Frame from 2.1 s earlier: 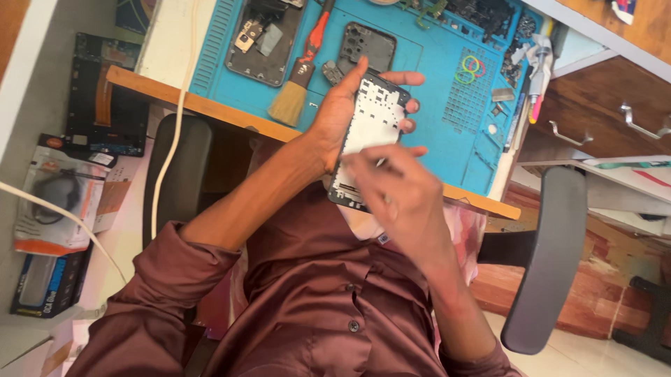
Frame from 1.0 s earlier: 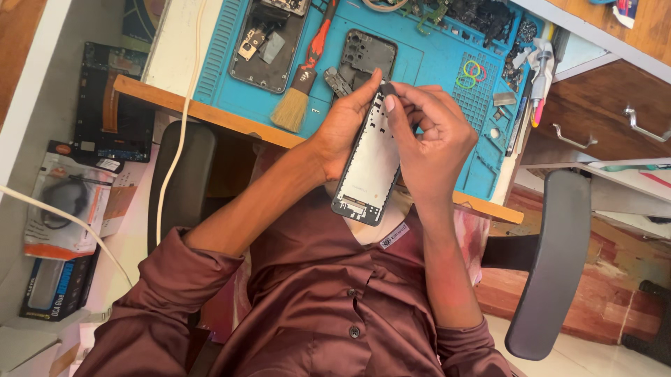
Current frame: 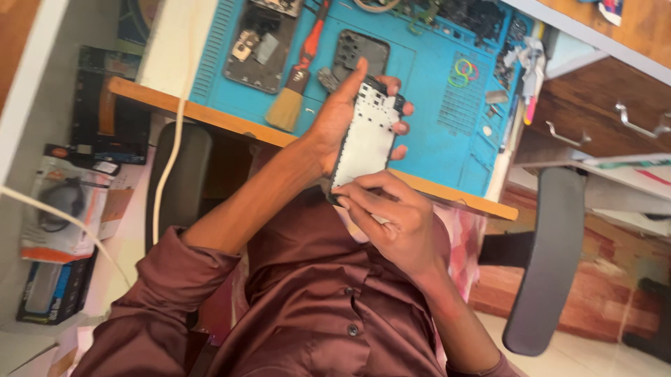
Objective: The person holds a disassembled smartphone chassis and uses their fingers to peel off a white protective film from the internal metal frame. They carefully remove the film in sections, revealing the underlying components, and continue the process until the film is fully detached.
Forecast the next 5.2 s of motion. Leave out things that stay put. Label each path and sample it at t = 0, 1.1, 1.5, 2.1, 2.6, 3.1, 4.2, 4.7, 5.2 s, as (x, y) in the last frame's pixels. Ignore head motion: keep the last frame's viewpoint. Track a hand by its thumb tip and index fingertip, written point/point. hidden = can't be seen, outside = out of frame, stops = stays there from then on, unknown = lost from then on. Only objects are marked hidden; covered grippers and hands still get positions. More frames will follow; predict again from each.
left hand: (361, 55)/(391, 95) (344, 52)/(402, 63) (339, 40)/(392, 53) (340, 41)/(399, 57) (337, 40)/(396, 58) (339, 39)/(400, 57) (345, 44)/(408, 64) (344, 37)/(404, 61) (343, 44)/(402, 68)
right hand: (346, 198)/(339, 184) (425, 140)/(451, 114) (509, 171)/(517, 125) (627, 271)/(637, 268) (609, 245)/(622, 241) (612, 235)/(628, 230) (631, 213)/(654, 203) outside (394, 133)/(396, 117)

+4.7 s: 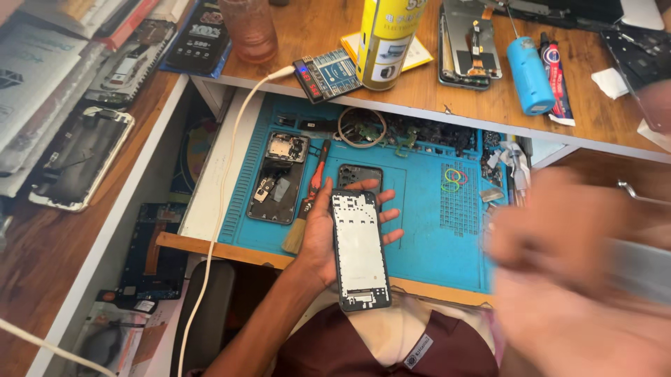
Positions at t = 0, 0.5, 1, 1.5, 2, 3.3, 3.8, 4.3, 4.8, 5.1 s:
black smartphone chassis with white inner plate: (360, 250) (360, 252) (361, 254) (359, 257) (360, 257) (359, 257) (355, 255) (355, 251) (365, 260) (364, 279)
left hand: (328, 180)/(374, 185) (329, 183)/(375, 189) (336, 179)/(383, 186) (338, 182)/(379, 200) (336, 185)/(378, 200) (341, 185)/(374, 202) (337, 181)/(392, 191) (333, 177)/(387, 193) (340, 178)/(384, 181) (348, 176)/(398, 185)
right hand: (560, 273)/(574, 208) (373, 239)/(373, 227) (362, 223)/(361, 209) (356, 209)/(356, 194) (354, 207)/(355, 192) (355, 208)/(355, 190) (348, 226)/(346, 211) (343, 282)/(339, 270) (417, 224)/(409, 230) (385, 228)/(409, 223)

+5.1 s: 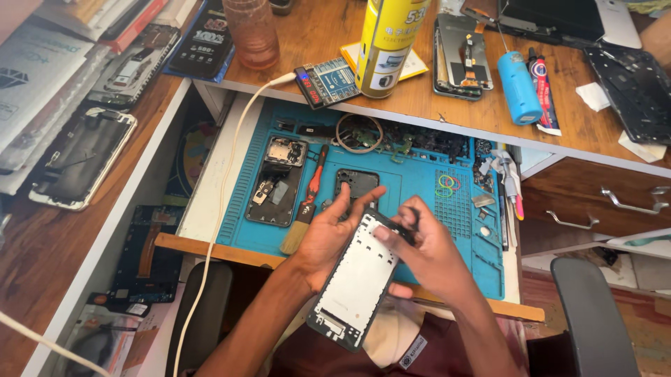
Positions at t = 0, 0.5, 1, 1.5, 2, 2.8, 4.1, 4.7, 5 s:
black smartphone chassis with white inner plate: (359, 279) (396, 221) (396, 232) (393, 233) (393, 231) (392, 238) (398, 241) (394, 243) (388, 245)
left hand: (346, 177)/(395, 187) (407, 253)/(373, 163) (409, 266)/(383, 192) (401, 257)/(374, 189) (396, 250)/(384, 206) (393, 259)/(381, 211) (395, 277)/(389, 221) (397, 275)/(386, 221) (390, 286)/(387, 226)
right hand: (380, 229)/(404, 225) (443, 210)/(464, 214) (463, 199)/(464, 206) (377, 224)/(379, 211) (362, 226)/(367, 212) (359, 225)/(364, 209) (368, 255)/(364, 240) (367, 250)/(366, 233) (368, 269)/(359, 256)

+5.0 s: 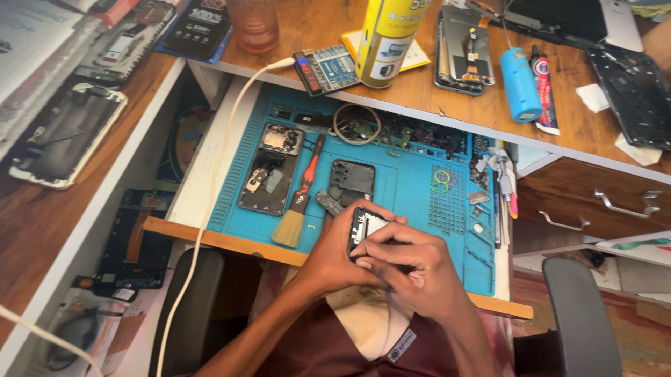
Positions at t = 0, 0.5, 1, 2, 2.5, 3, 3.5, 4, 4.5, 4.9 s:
black smartphone chassis with white inner plate: (388, 240) (390, 245) (387, 242) (382, 244) (383, 244) (381, 244) (384, 241) (384, 242) (393, 250) (361, 248)
left hand: (389, 281)/(387, 220) (399, 281)/(388, 220) (393, 278)/(388, 211) (387, 281)/(385, 219) (387, 281)/(391, 222) (387, 280)/(391, 222) (385, 275)/(387, 219) (387, 279)/(383, 220) (396, 287)/(395, 190) (346, 199)/(371, 165)
right hand: (367, 264)/(358, 251) (383, 229)/(379, 215) (369, 216)/(369, 197) (363, 231)/(362, 212) (366, 237)/(368, 221) (365, 236)/(364, 219) (364, 242)/(363, 226) (357, 224)/(361, 206) (419, 229)/(409, 212) (572, 204)/(558, 202)

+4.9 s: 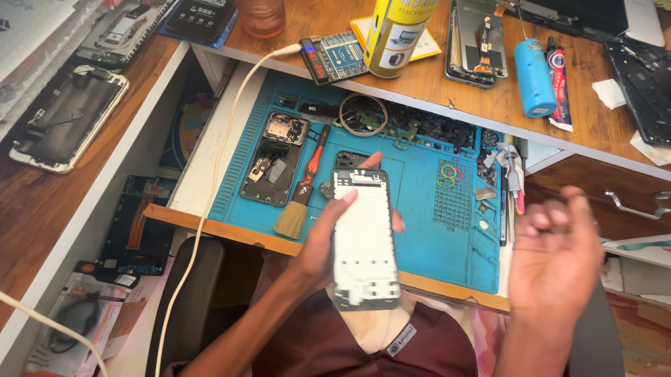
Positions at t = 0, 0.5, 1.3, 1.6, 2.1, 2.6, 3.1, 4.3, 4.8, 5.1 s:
black smartphone chassis with white inner plate: (365, 239) (362, 238) (363, 242) (359, 245) (358, 245) (357, 245) (355, 247) stops
left hand: (352, 188)/(379, 152) (317, 175)/(386, 159) (326, 177)/(400, 179) (333, 178)/(391, 177) (335, 181)/(389, 180) (336, 184)/(382, 188) (336, 182)/(368, 198) (334, 182)/(376, 201) (340, 181)/(374, 203) (342, 182)/(375, 203)
right hand: (587, 201)/(572, 197) (658, 235)/(658, 253) (404, 201)/(391, 197) (359, 193)/(363, 172) (359, 192)/(364, 175) (354, 194)/(359, 177) (352, 201)/(353, 183) (355, 199)/(360, 180) (353, 209)/(356, 188) (354, 215)/(357, 192)

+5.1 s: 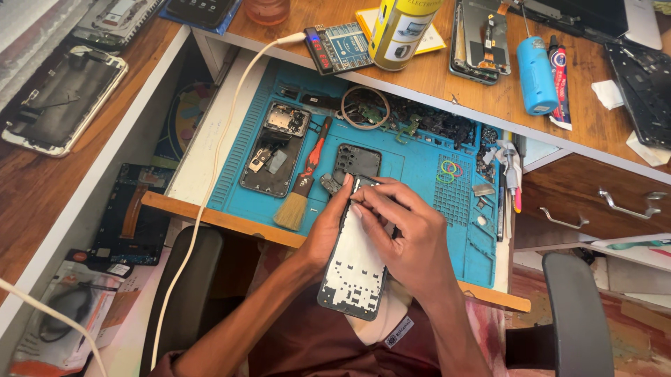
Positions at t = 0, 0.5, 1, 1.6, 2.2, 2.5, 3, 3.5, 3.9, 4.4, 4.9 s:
black smartphone chassis with white inner plate: (356, 248) (356, 246) (357, 243) (359, 243) (360, 241) (357, 244) (358, 242) (357, 237) (357, 232) (349, 229) (342, 232)
left hand: (345, 178)/(378, 200) (343, 179)/(387, 191) (342, 175)/(388, 188) (343, 172)/(394, 186) (342, 174)/(392, 184) (340, 173)/(391, 184) (344, 175)/(389, 183) (339, 167)/(390, 176) (335, 169)/(386, 172) (329, 165)/(378, 169) (329, 167)/(365, 178)
right hand: (359, 211)/(362, 189) (352, 223)/(351, 206) (354, 215)/(357, 196) (353, 222)/(353, 207) (357, 207)/(363, 191) (352, 211)/(354, 195) (358, 205)/(363, 187) (343, 245)/(342, 229) (347, 234)/(348, 218) (342, 228)/(346, 212) (325, 247)/(328, 232)

